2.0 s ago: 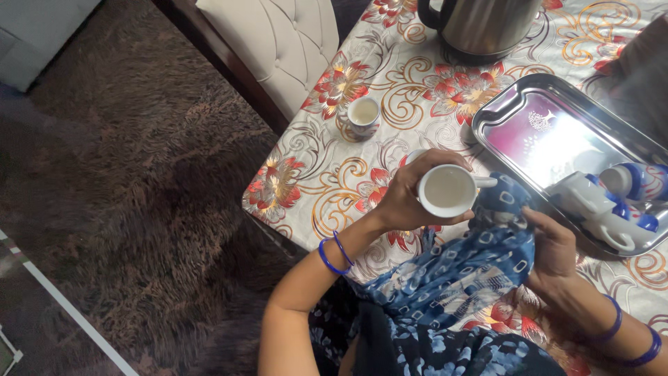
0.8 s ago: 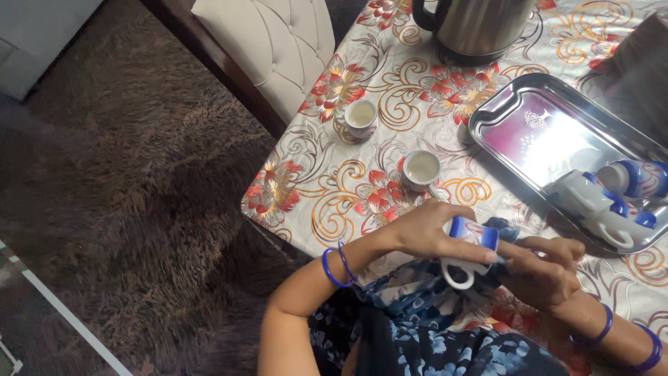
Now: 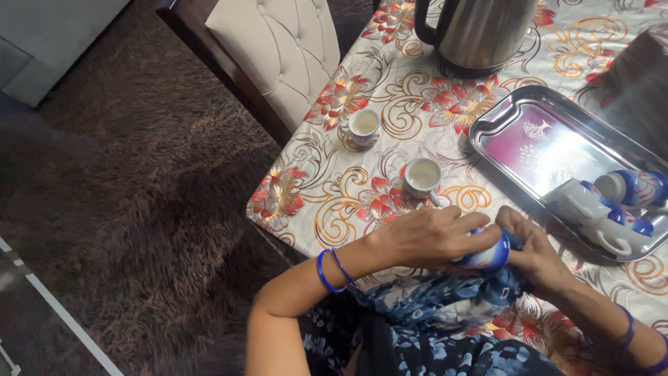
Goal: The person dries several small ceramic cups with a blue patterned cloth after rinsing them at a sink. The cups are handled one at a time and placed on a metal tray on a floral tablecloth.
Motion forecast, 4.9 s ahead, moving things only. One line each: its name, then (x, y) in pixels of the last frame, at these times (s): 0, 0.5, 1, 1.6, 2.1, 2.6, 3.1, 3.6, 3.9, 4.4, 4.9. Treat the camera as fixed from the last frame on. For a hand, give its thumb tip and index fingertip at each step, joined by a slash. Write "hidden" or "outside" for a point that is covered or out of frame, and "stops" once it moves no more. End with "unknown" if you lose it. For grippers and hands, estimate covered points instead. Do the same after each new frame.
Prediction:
white and blue ceramic cup: (485, 249) (473, 225) (414, 132) (421, 118) stops
white and blue ceramic cup: (422, 178) (422, 178) (422, 178) (422, 178) (422, 178) (412, 171) (412, 157) (399, 162) stops
white and blue ceramic cup: (578, 203) (578, 203) (578, 203) (578, 203) (578, 203) (578, 203) (578, 203) (578, 203) (582, 208) (497, 180) (444, 212)
blue patterned cloth: (464, 292) (473, 277) (470, 262) (459, 276) (460, 275) (460, 275) (456, 270) (442, 285) (447, 281) (466, 271) (443, 271)
left hand: (478, 269)/(495, 233) (455, 220)/(478, 216) (430, 147)/(410, 112) (434, 133)/(413, 103) (415, 162)/(401, 132) (418, 193)/(412, 153) (409, 184)/(401, 136) (558, 232)/(595, 178) (551, 223)/(591, 186) (482, 173)/(499, 155) (450, 189)/(456, 195)
right hand: (490, 253)/(509, 239) (504, 240)/(480, 220) (505, 223)/(488, 210) (475, 246)/(461, 225) (472, 240)/(461, 227) (474, 239)/(463, 226) (477, 226)/(467, 216) (473, 228)/(466, 214) (475, 229)/(464, 216) (497, 233)/(483, 208) (486, 247)/(484, 231)

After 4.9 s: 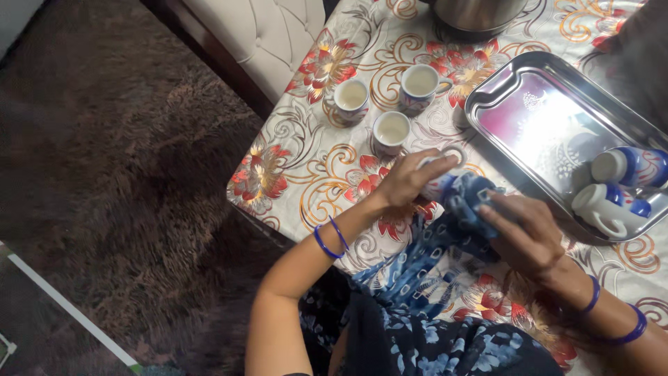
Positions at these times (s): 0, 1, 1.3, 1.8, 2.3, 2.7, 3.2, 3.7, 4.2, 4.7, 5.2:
white and blue ceramic cup: (440, 186) (469, 207) (462, 206) (460, 201) (464, 208) (471, 206) (469, 199) (466, 202) (469, 203) (456, 188) (467, 194)
blue patterned cloth: (438, 248) (450, 267) (443, 265) (423, 267) (445, 265) (443, 266) (424, 268) (441, 262) (451, 258) (431, 261) (432, 261)
left hand: (447, 161)/(455, 166) (478, 217)/(470, 177) (468, 212)/(469, 176) (468, 186)/(462, 178) (473, 214)/(463, 176) (454, 246)/(475, 167) (476, 213)/(469, 169) (472, 227)/(472, 170) (473, 229)/(471, 172) (457, 189)/(459, 163) (474, 209)/(466, 168)
right hand: (485, 222)/(484, 205) (482, 216)/(468, 203) (478, 220)/(475, 216) (476, 230)/(469, 215) (478, 220)/(467, 217) (489, 226)/(484, 206) (486, 227)/(474, 213) (488, 232)/(478, 222) (498, 211)/(484, 206) (491, 215)/(480, 200) (481, 222)/(480, 202)

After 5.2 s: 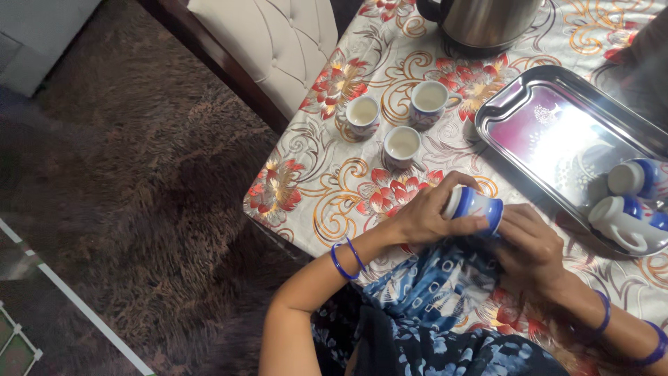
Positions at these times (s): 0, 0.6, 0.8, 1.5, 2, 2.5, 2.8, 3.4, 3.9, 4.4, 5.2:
white and blue ceramic cup: (474, 210) (481, 213) (479, 210) (472, 219) (481, 222) (477, 216) (473, 215) (476, 213) (479, 209) (448, 182) (478, 212)
blue patterned cloth: (440, 276) (457, 272) (453, 272) (434, 282) (457, 282) (445, 282) (437, 281) (455, 280) (465, 268) (472, 256) (471, 263)
left hand: (481, 225)/(472, 184) (481, 245)/(488, 192) (482, 237)/(488, 186) (479, 224)/(471, 192) (482, 251)/(491, 197) (482, 241)/(484, 200) (479, 210)/(476, 194) (470, 246)/(480, 168) (467, 235)/(482, 189) (464, 210)/(446, 150) (479, 225)/(485, 186)
right hand: (489, 237)/(487, 217) (503, 218)/(492, 216) (497, 226)/(491, 222) (491, 252)/(481, 230) (503, 237)/(489, 222) (496, 241)/(494, 229) (497, 246)/(488, 228) (503, 237)/(492, 229) (507, 211)/(491, 205) (528, 216)/(514, 207) (522, 208)/(515, 195)

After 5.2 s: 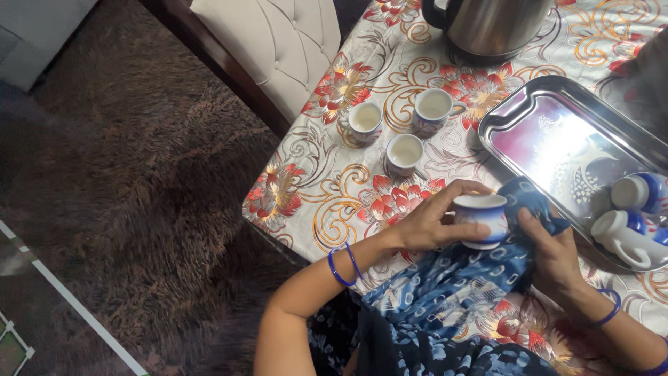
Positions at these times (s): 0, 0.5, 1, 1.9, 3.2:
white and blue ceramic cup: (480, 219) (474, 210) (480, 212) (479, 210) (473, 201)
blue patterned cloth: (472, 269) (465, 276) (471, 274) (465, 274) (437, 275)
left hand: (481, 232)/(487, 193) (475, 230)/(469, 192) (478, 240)/(475, 201) (463, 205)/(467, 195) (449, 210)/(462, 201)
right hand: (524, 215)/(516, 202) (507, 245)/(506, 222) (520, 220)/(520, 202) (513, 218)/(515, 194) (485, 255)/(463, 229)

